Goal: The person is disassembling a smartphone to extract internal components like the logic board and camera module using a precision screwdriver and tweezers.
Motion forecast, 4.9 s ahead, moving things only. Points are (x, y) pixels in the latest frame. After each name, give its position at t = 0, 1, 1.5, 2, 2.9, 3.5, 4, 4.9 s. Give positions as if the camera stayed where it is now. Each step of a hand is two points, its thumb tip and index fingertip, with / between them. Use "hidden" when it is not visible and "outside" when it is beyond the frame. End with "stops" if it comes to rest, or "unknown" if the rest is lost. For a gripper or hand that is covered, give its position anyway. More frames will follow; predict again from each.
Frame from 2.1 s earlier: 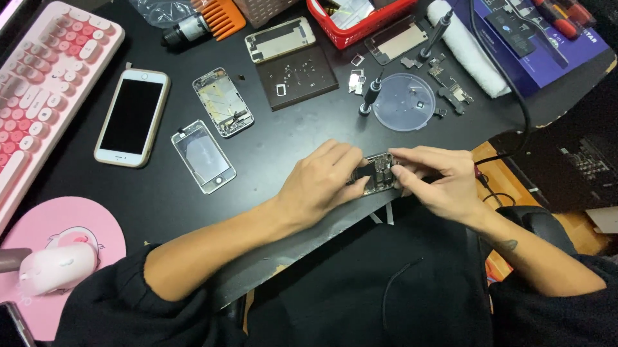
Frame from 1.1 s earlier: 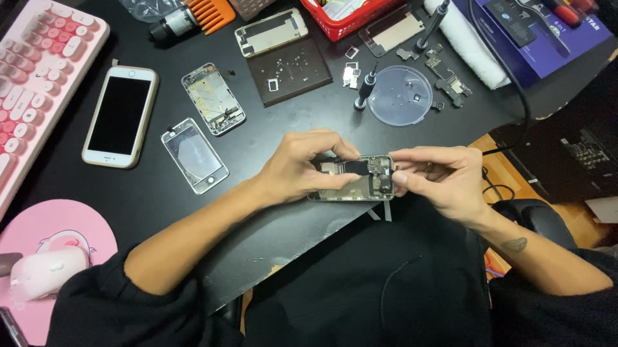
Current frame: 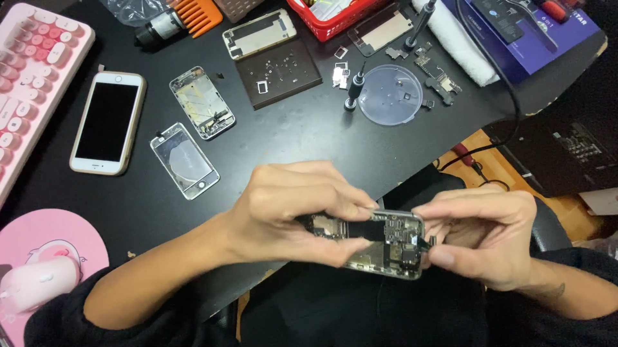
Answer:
opened smartphone chassis with logic board: (363, 242) (364, 238) (340, 177) stops
black precision screwdriver: (355, 89) (355, 89) (355, 89) (355, 89) (355, 89) (382, 74) (399, 139) (397, 136)
left hand: (371, 249)/(360, 217) (364, 241)/(358, 213) (343, 168)/(344, 128) (336, 172)/(341, 147) (342, 170)/(344, 153) (340, 167)/(350, 157) stops
right hand: (429, 252)/(416, 211) (415, 238)/(412, 200) (383, 161)/(376, 143) (377, 160)/(369, 143) (372, 109)/(374, 82) (374, 86)/(359, 77) (387, 159)/(385, 144) (384, 156)/(383, 141)

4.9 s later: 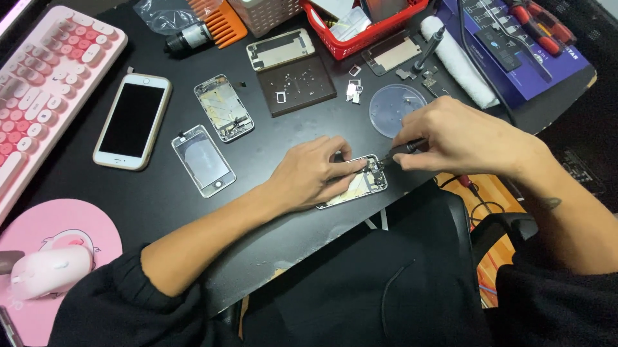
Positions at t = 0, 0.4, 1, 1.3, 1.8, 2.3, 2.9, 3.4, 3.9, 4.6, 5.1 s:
black precision screwdriver: (408, 148) (407, 149) (385, 150) (392, 147) (391, 149) (392, 143) (390, 149) (392, 145) stops
right hand: (395, 165)/(394, 153) (395, 163)/(394, 152) (370, 155)/(396, 156) (381, 162)/(389, 160) (385, 165)/(373, 145) (375, 156)/(377, 143) (392, 167)/(376, 147) (378, 164)/(378, 144) (382, 158)/(386, 151) (385, 154)/(383, 147) (386, 160)/(384, 150)

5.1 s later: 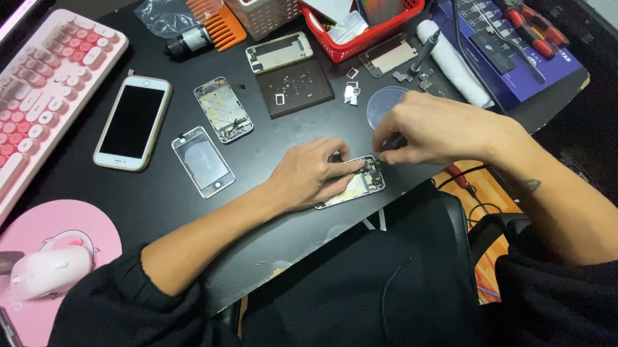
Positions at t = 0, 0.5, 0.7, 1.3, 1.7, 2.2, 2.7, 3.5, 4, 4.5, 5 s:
black precision screwdriver: (392, 144) (387, 149) (390, 142) (390, 143) (395, 143) (395, 142) (397, 134) (382, 165) (367, 174) (373, 164) (406, 148)
left hand: (350, 177)/(359, 170) (350, 177)/(358, 170) (350, 177)/(355, 170) (350, 177)/(358, 170) (350, 177)/(359, 169) (350, 176)/(359, 169) (352, 178)/(363, 164) (350, 181)/(358, 168) (346, 188)/(356, 170) (344, 197)/(355, 168) (350, 191)/(361, 168)
right hand: (383, 161)/(381, 150) (385, 164)/(378, 149) (378, 158)/(379, 148) (378, 160)/(382, 150) (385, 162)/(385, 150) (386, 161)/(385, 153) (392, 147)/(377, 131) (382, 174)/(386, 165) (383, 167)/(385, 166) (395, 164)/(383, 154) (393, 159)/(398, 157)

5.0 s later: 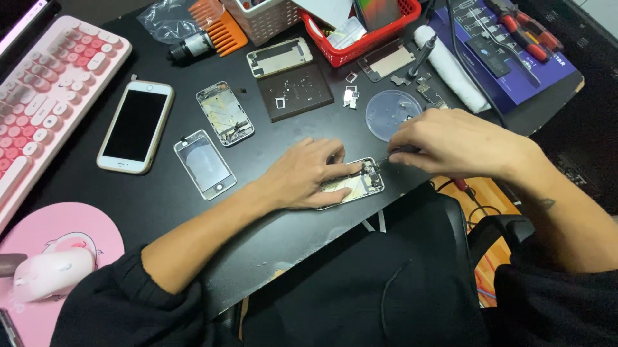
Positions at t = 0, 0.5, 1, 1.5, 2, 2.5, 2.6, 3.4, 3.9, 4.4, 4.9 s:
black precision screwdriver: (405, 150) (403, 152) (393, 154) (383, 150) (388, 154) (388, 154) (389, 152) (396, 147) (400, 144) (409, 129) (368, 100)
right hand: (392, 161)/(397, 159) (386, 166)/(390, 162) (380, 163)/(398, 165) (374, 157)/(377, 151) (382, 165)/(382, 153) (384, 167)/(382, 155) (380, 165)/(380, 157) (384, 162)/(385, 156) (386, 156)/(387, 153) (394, 136)/(390, 124) (356, 99)/(360, 81)

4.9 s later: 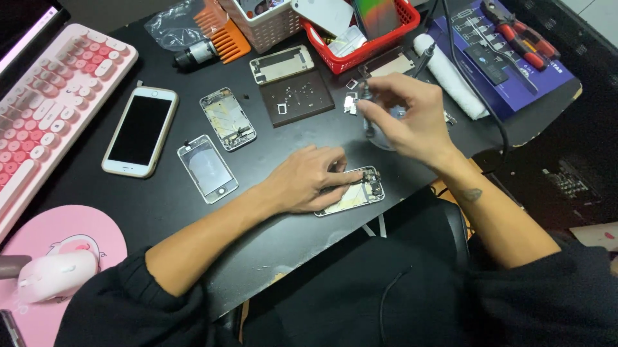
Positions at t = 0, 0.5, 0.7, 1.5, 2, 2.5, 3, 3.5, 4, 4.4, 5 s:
black precision screwdriver: (368, 106) (344, 105) stops
metal tweezers: (509, 61) (509, 61) (509, 61) (503, 48) (524, 46) (418, 153) (413, 167) (414, 170) (413, 171) (413, 170) (421, 138)
right hand: (356, 105)/(359, 88) (341, 109)/(340, 93) (339, 110)/(337, 88) (500, 47)/(514, 42) (529, 42)/(531, 46) (439, 158)/(433, 147) (430, 172)/(424, 160) (434, 172)/(428, 164) (428, 173)/(422, 168) (428, 171)/(421, 168) (437, 144)/(435, 141)

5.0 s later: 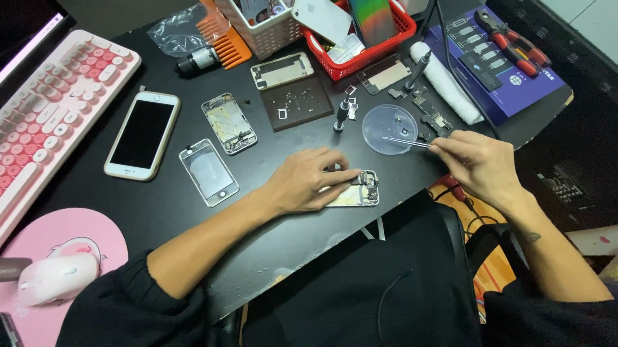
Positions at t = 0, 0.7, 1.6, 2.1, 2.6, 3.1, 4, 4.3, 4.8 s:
opened smartphone chassis with logic board: (343, 189) (342, 183) (339, 188) (338, 192) (338, 194) (338, 195) (339, 200) stops
metal tweezers: (418, 144) (429, 137) (373, 168) (376, 173) (375, 174) (374, 175) (370, 177) (383, 165) (404, 179)
left hand: (349, 185)/(360, 173) (349, 179)/(359, 159) (343, 179)/(342, 178) (341, 183)/(341, 180) (339, 190)/(339, 182) (340, 191)/(337, 185) (347, 200)/(327, 194) (345, 201)/(322, 197) (347, 202)/(323, 199)
right hand: (433, 150)/(431, 146) (435, 144)/(432, 139) (374, 208)/(369, 165) (373, 212)/(364, 168) (374, 212)/(364, 170) (375, 213)/(364, 171) (373, 215)/(362, 173) (385, 186)/(371, 159) (420, 181)/(422, 176)

